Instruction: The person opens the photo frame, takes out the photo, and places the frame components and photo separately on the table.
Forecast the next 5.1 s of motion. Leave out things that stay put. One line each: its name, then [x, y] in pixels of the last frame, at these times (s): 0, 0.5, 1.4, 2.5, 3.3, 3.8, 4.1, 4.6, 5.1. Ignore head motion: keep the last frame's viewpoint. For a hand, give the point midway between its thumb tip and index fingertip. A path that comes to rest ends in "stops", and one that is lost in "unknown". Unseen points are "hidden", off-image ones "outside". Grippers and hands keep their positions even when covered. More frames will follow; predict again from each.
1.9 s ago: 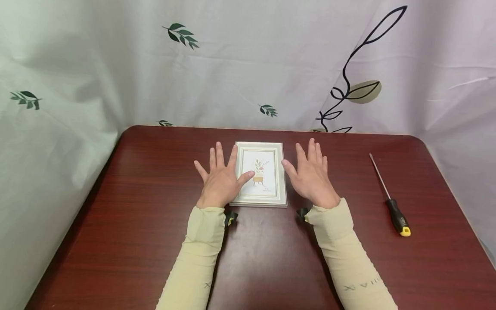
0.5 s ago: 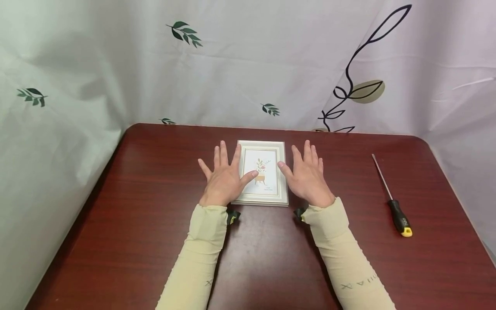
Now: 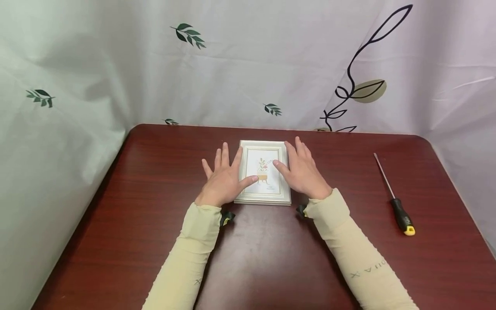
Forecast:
left hand: [244, 162] [236, 179] [236, 202] [238, 200] [233, 192] [233, 186] [233, 183] [231, 180] [235, 180]
right hand: [279, 151] [279, 146] [272, 137] [271, 145] [276, 140] [277, 136] [280, 136] [281, 137] [284, 135]

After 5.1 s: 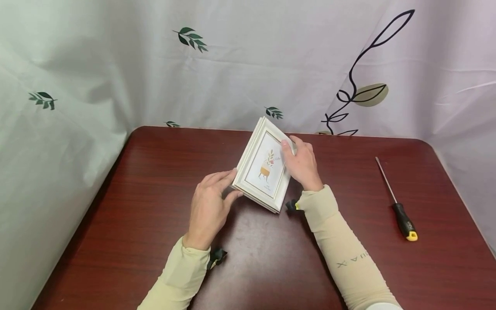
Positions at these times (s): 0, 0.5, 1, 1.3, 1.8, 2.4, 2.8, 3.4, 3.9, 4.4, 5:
white photo frame: [266, 165] [267, 165] [270, 164] [271, 164] [274, 165] [277, 162] stops
left hand: [236, 183] [240, 183] [248, 185] [251, 185] [249, 182] [248, 181] [251, 182] [253, 185] [253, 187] stops
right hand: [285, 138] [284, 137] [286, 136] [289, 135] [291, 132] stops

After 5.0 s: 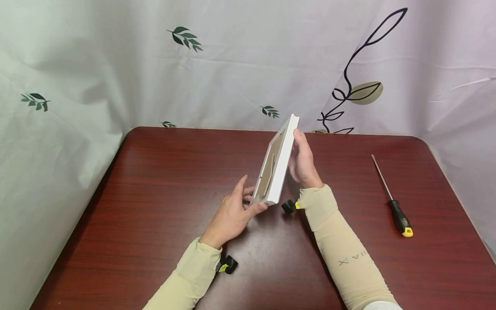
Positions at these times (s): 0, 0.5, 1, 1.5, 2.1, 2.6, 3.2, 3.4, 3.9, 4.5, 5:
white photo frame: [276, 160] [275, 162] [276, 165] [276, 165] [278, 164] [278, 165] [279, 168] [280, 170] stops
left hand: [251, 188] [255, 190] [255, 192] [252, 193] [251, 192] [254, 194] [254, 195] [256, 200] [257, 197] [256, 193] [255, 192]
right hand: [288, 129] [288, 129] [294, 133] [294, 127] [301, 125] [299, 130] [300, 137] [299, 141] [302, 147] [301, 153] [300, 155]

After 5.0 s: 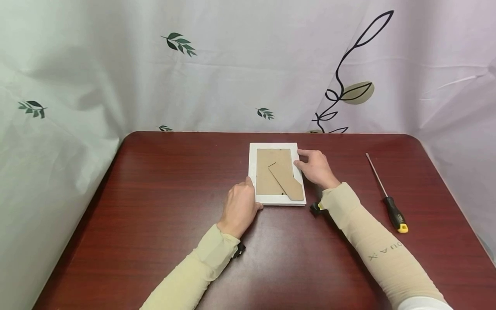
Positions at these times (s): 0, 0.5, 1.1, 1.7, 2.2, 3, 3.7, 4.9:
screwdriver with black and yellow handle: [387, 197] [387, 197] [387, 197] [387, 197] [387, 197] [386, 198] [390, 194] [341, 189]
left hand: [251, 193] [252, 194] [250, 189] [256, 172] stops
right hand: [295, 155] [295, 156] [301, 156] [338, 173] [380, 196] [394, 208] [402, 205] [345, 197]

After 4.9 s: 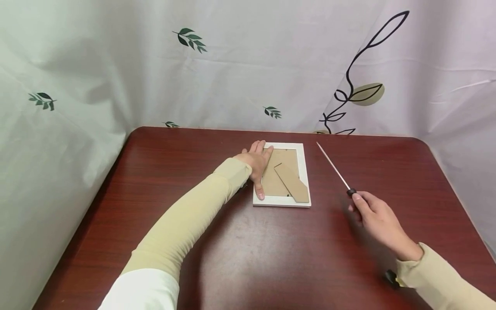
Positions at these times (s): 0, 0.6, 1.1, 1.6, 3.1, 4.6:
screwdriver with black and yellow handle: [350, 190] [324, 189] [316, 190] [312, 190] [309, 189] [308, 189]
right hand: [352, 199] [323, 199] [315, 200] [312, 201] [308, 199] [306, 198]

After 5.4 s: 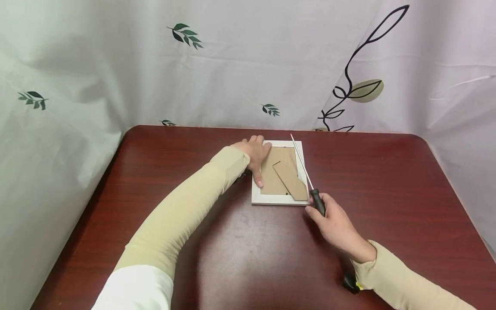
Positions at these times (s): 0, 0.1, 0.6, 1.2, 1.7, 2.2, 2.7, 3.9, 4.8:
screwdriver with black and yellow handle: [313, 190] [313, 192] [299, 202] [295, 200] [297, 192] [298, 184] [299, 176] [299, 157] [295, 150]
left hand: [263, 165] [263, 161] [266, 158] [265, 158] [260, 160] [255, 164] [252, 178] [262, 185] [268, 185]
right hand: [307, 207] [306, 209] [294, 215] [292, 219] [294, 210] [298, 200] [300, 189] [301, 159] [297, 151]

